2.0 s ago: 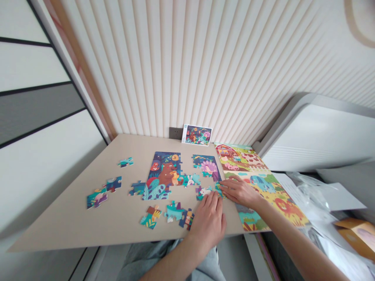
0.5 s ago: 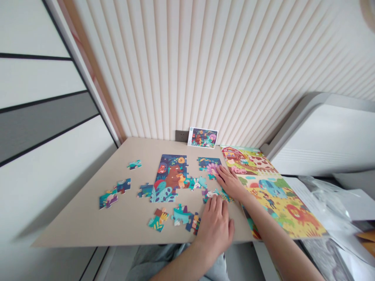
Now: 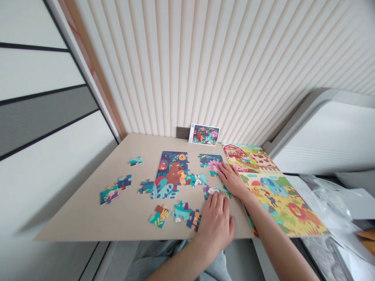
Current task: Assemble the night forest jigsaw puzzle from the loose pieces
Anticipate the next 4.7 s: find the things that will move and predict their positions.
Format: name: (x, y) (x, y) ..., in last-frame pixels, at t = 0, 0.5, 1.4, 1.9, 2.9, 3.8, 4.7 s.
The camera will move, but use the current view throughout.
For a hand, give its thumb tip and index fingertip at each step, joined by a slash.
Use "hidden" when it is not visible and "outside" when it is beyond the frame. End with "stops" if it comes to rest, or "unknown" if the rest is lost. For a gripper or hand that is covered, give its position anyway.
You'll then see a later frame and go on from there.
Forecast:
left hand: (235, 218)/(230, 198) (201, 212)/(207, 203) (157, 194)/(163, 184) (158, 194)/(163, 184) (161, 195)/(167, 185) (171, 196)/(176, 185) (207, 204)/(212, 193)
right hand: (220, 173)/(217, 164) (223, 199)/(216, 192) (216, 199)/(210, 190) (215, 198)/(208, 191) (214, 197)/(207, 191) (218, 198)/(213, 187) (219, 197)/(212, 189)

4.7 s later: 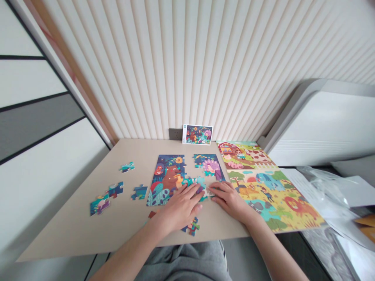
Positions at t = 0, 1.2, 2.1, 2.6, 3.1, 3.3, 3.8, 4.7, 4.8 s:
puzzle piece with yellow plant: (151, 216) (151, 216) (151, 216) (151, 216) (151, 216) (151, 216) (151, 216) (147, 224) (146, 221)
right hand: (214, 198)/(207, 190) (213, 198)/(207, 189) (212, 199)/(205, 192) (218, 187)/(214, 177) (220, 186)/(216, 176) (224, 185)/(220, 179) (208, 212)/(201, 206) (201, 224)/(193, 219) (201, 223)/(194, 219)

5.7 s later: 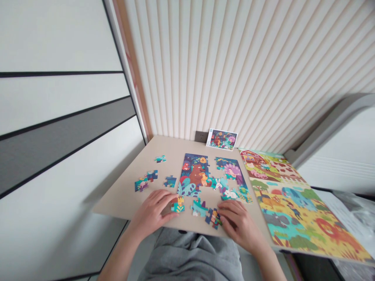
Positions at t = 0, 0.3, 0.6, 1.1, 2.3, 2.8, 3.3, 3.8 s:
teal, pink and purple puzzle piece: (141, 184) (141, 184) (141, 184) (141, 184) (202, 198) (202, 197) (205, 199) (207, 199)
left hand: (176, 213)/(178, 197) (175, 211)/(178, 196) (174, 208)/(177, 196) (172, 203)/(175, 193) (205, 206)/(203, 192) (192, 202)/(198, 195) (196, 207)/(203, 202) (195, 210)/(206, 204)

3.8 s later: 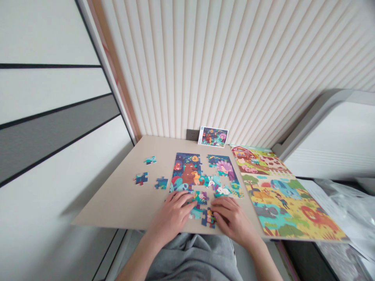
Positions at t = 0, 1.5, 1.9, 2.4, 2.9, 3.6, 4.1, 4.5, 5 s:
small teal and white puzzle piece: (151, 160) (151, 160) (153, 160) (164, 168) (166, 169) (168, 161) (175, 167) (175, 170) (175, 173)
left hand: (189, 211)/(199, 203) (178, 195)/(184, 190) (157, 163)/(155, 159) (159, 163)/(161, 158) (167, 173)/(166, 168) (166, 165)/(166, 157) (170, 169)/(173, 162) (170, 170)/(175, 164) (172, 172)/(177, 170)

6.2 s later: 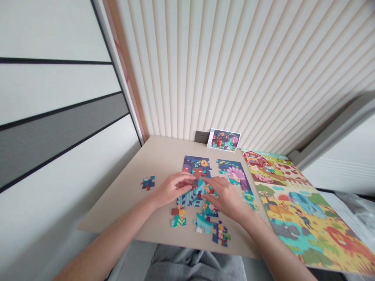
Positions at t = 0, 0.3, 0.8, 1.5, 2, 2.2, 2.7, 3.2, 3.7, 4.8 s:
small teal and white puzzle piece: (199, 187) (217, 175) (215, 177) (211, 176) (213, 178) (213, 178) (226, 167) (221, 176) stops
left hand: (190, 186)/(196, 180) (185, 181)/(190, 180) stops
right hand: (205, 194)/(202, 179) (222, 178)/(219, 168) (219, 181)/(216, 172) (216, 180)/(213, 175) (216, 182)/(213, 174) (216, 182)/(213, 173) (231, 170)/(231, 160) (222, 179)/(219, 169) (224, 178)/(221, 168) (224, 181)/(220, 173)

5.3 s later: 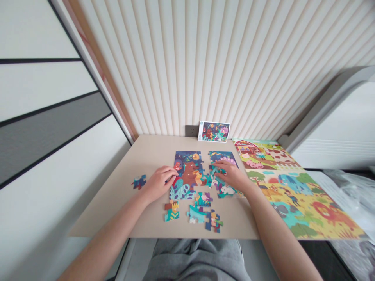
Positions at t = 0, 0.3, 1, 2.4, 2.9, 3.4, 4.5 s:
left hand: (175, 176)/(179, 177) (175, 176)/(180, 177) (175, 178)/(179, 178) (164, 169)/(168, 167) stops

